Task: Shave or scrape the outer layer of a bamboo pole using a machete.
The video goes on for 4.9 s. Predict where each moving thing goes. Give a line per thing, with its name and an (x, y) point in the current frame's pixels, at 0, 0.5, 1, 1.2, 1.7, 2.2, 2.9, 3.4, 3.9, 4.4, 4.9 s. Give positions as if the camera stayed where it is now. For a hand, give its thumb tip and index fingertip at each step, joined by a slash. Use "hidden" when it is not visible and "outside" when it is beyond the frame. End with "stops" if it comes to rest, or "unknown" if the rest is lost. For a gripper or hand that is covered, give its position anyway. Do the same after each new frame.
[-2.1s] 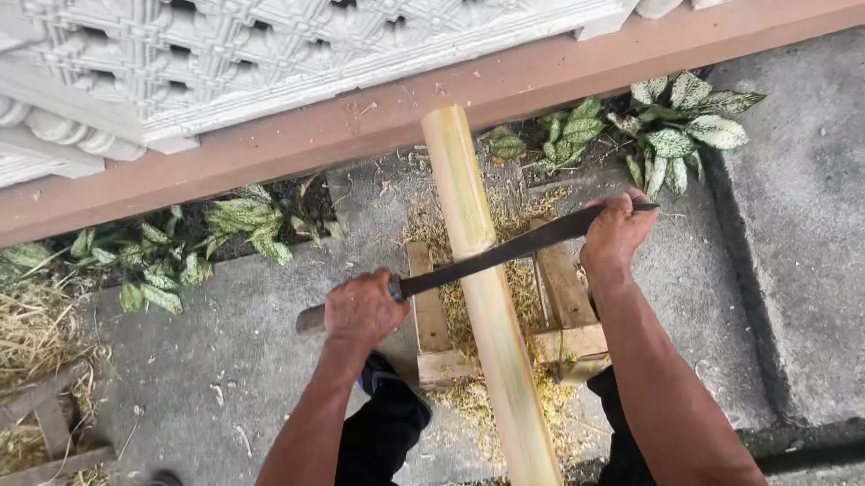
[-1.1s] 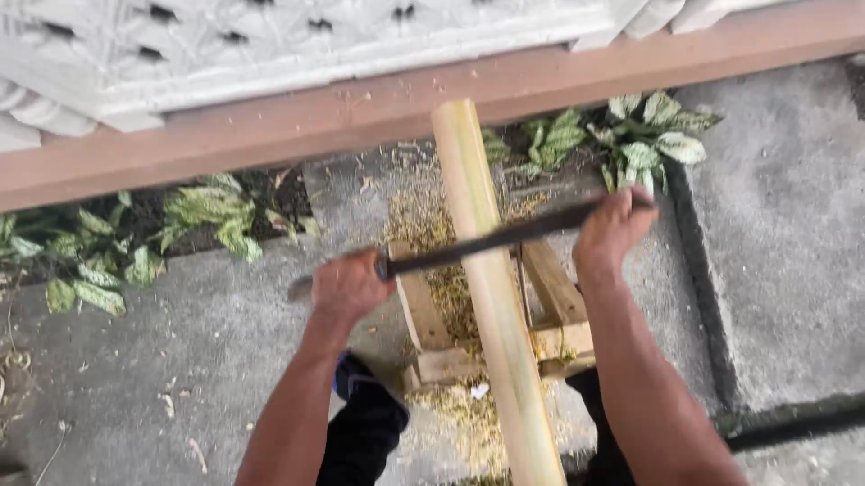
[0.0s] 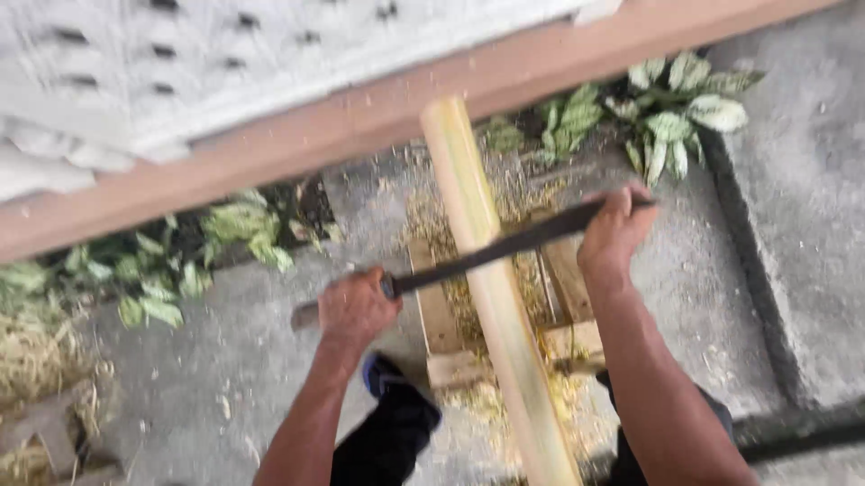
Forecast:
machete with wooden handle: (474, 259) (474, 246) (478, 251) (457, 257) (460, 251) (452, 261) (383, 339) (397, 342) (440, 342) (475, 366) (457, 308)
yellow-green bamboo pole: (503, 324) (503, 324) (503, 324) (503, 324) (503, 324) (501, 321) (499, 329) (507, 354) stops
left hand: (398, 290)/(379, 277) (399, 266)/(385, 266) (419, 297)/(399, 297) (399, 274)/(389, 281) (407, 267)/(388, 271) (439, 403)/(415, 387) (427, 433)/(426, 430) (423, 419)/(426, 417) (459, 416)/(462, 408) (466, 409)/(459, 406) (444, 330)/(422, 347)
right hand: (617, 239)/(628, 232) (611, 235)/(620, 231) (596, 172)/(598, 168) (581, 212)/(579, 215) (584, 202)/(577, 206) (473, 267)/(481, 227) (468, 254)/(511, 207) (496, 369)/(509, 330) (543, 438)/(550, 387) (556, 342)/(544, 296) (544, 274)/(555, 243)

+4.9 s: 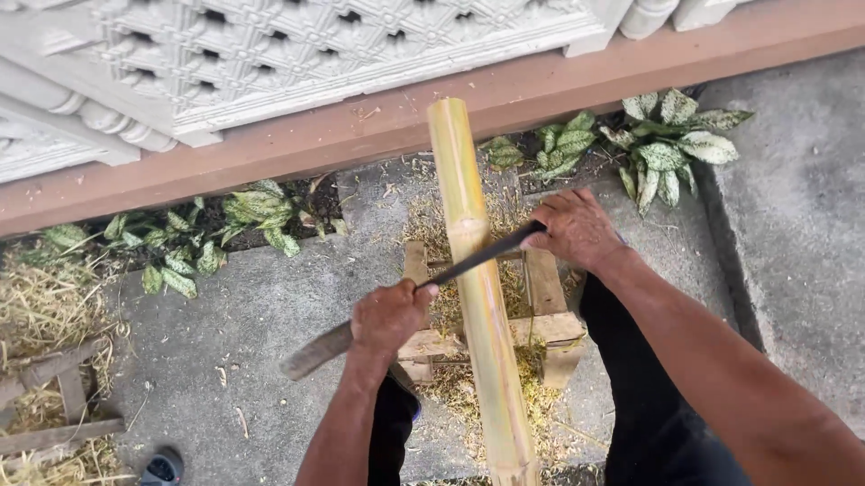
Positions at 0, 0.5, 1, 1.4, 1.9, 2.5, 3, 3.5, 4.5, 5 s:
machete with wooden handle: (446, 275) (417, 260) (422, 268) (427, 307) (453, 409) (442, 323) (437, 289) (434, 294) (427, 248) (467, 433)
left hand: (432, 290)/(412, 309) (406, 271)/(380, 294) (420, 276)/(390, 292) (427, 313)/(398, 329) (449, 421)/(420, 432) (436, 330)/(410, 346) (435, 295)/(405, 315) (430, 297)/(402, 317) (425, 256)/(399, 269) (467, 443)/(433, 456)
right hand: (524, 250)/(536, 227) (504, 238)/(524, 213) (508, 244)/(525, 214) (514, 283)/(535, 251) (540, 387)/(560, 354) (527, 305)/(537, 273) (521, 269)/(533, 237) (522, 276)/(542, 253) (513, 229)/(532, 205) (562, 419)/(573, 385)

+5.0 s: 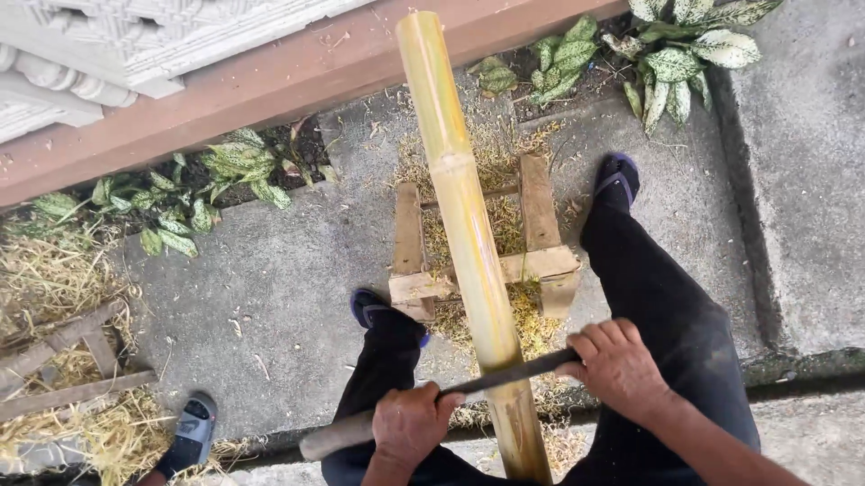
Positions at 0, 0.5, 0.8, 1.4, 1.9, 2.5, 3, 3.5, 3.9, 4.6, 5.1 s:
machete with wooden handle: (462, 387) (417, 204) (441, 278) (451, 360) (433, 281) (449, 364) (448, 365) (445, 376) (443, 366) (445, 387) (445, 397)
left hand: (462, 397)/(430, 409) (424, 207)/(395, 225) (447, 281)/(420, 298) (454, 367)/(427, 383) (431, 287)/(402, 306) (443, 374)/(413, 382) (445, 379)/(419, 384) (442, 385)/(416, 392) (444, 382)/(419, 387) (443, 396)/(423, 402) (442, 412)/(423, 415)
right hand: (559, 372)/(572, 338) (516, 178)/(532, 146) (535, 248)/(551, 219) (545, 329)/(565, 299) (535, 259)/(549, 232) (545, 344)/(565, 314) (550, 346)/(569, 314) (540, 356)/(559, 324) (546, 351)/(562, 323) (548, 354)/(562, 322) (539, 344)/(561, 325)

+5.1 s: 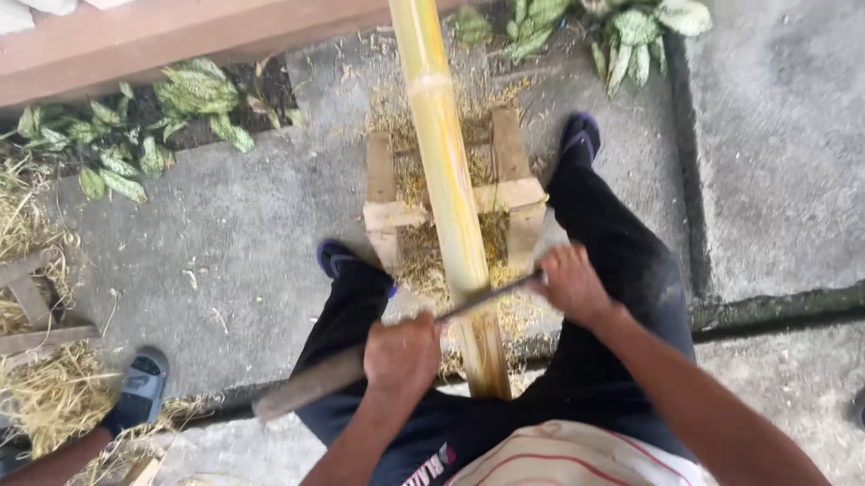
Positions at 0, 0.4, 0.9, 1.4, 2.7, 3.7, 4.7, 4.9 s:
machete with wooden handle: (439, 320) (442, 319) (437, 289) (441, 279) (427, 233) (421, 164) (411, 169) (433, 260)
left hand: (440, 326)/(421, 331) (439, 322)/(417, 327) (438, 292)/(415, 299) (431, 300)/(408, 307) (426, 239)/(402, 239) (417, 173)/(391, 194) (406, 174)/(381, 193) (424, 270)/(397, 286)
right hand: (524, 272)/(543, 256) (539, 296)/(558, 269) (532, 276)/(553, 251) (526, 254)/(549, 227) (519, 214)/(538, 185) (511, 141)/(525, 112) (499, 134)/(517, 112) (517, 239)/(535, 211)

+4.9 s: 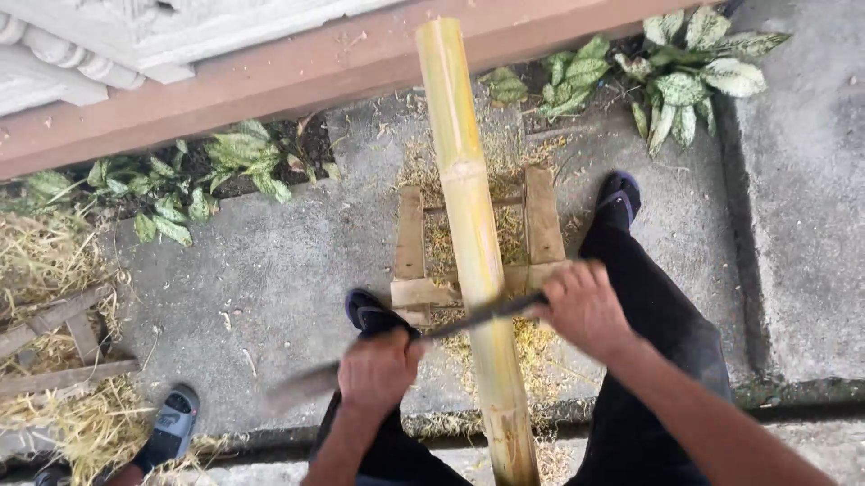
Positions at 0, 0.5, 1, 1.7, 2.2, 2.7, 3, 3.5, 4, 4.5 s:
machete with wooden handle: (439, 332) (411, 224) (446, 396) (431, 373) (424, 305) (404, 255) (422, 340) (418, 301) (439, 371) (445, 373)
left hand: (428, 344)/(401, 356) (405, 239)/(380, 252) (443, 406)/(413, 416) (430, 372)/(402, 387) (414, 316)/(387, 329) (402, 268)/(373, 289) (415, 343)/(388, 359) (407, 313)/(384, 324) (432, 384)/(410, 387) (437, 389)/(420, 384)
right hand: (529, 314)/(550, 283) (497, 204)/(516, 172) (543, 372)/(556, 342) (531, 344)/(555, 316) (512, 284)/(536, 255) (501, 233)/(524, 202) (515, 316)/(538, 284) (507, 274)/(531, 242) (529, 354)/(550, 325) (538, 362)/(562, 330)

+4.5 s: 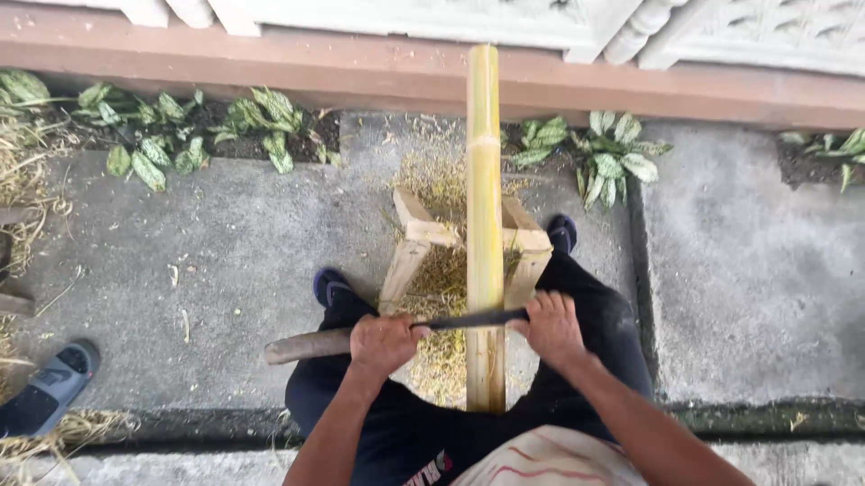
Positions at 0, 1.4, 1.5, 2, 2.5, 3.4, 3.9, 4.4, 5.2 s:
machete with wooden handle: (430, 324) (381, 307) (367, 327) (349, 310) (325, 348) (421, 214) (434, 189) (440, 247) (435, 311)
yellow-green bamboo pole: (484, 223) (516, 224) (508, 225) (492, 222) (487, 228) (478, 238) (474, 222) stops
left hand: (427, 329)/(406, 330) (378, 350)/(361, 363) (379, 367)/(371, 385) (357, 347)/(357, 368) (323, 374)/(315, 396) (404, 236)/(402, 240) (426, 191)/(411, 201) (432, 249)/(407, 260) (428, 302)/(402, 313)
right hand: (509, 323)/(530, 300) (510, 317)/(534, 303) (493, 335)/(516, 316) (485, 337)/(481, 323) unknown

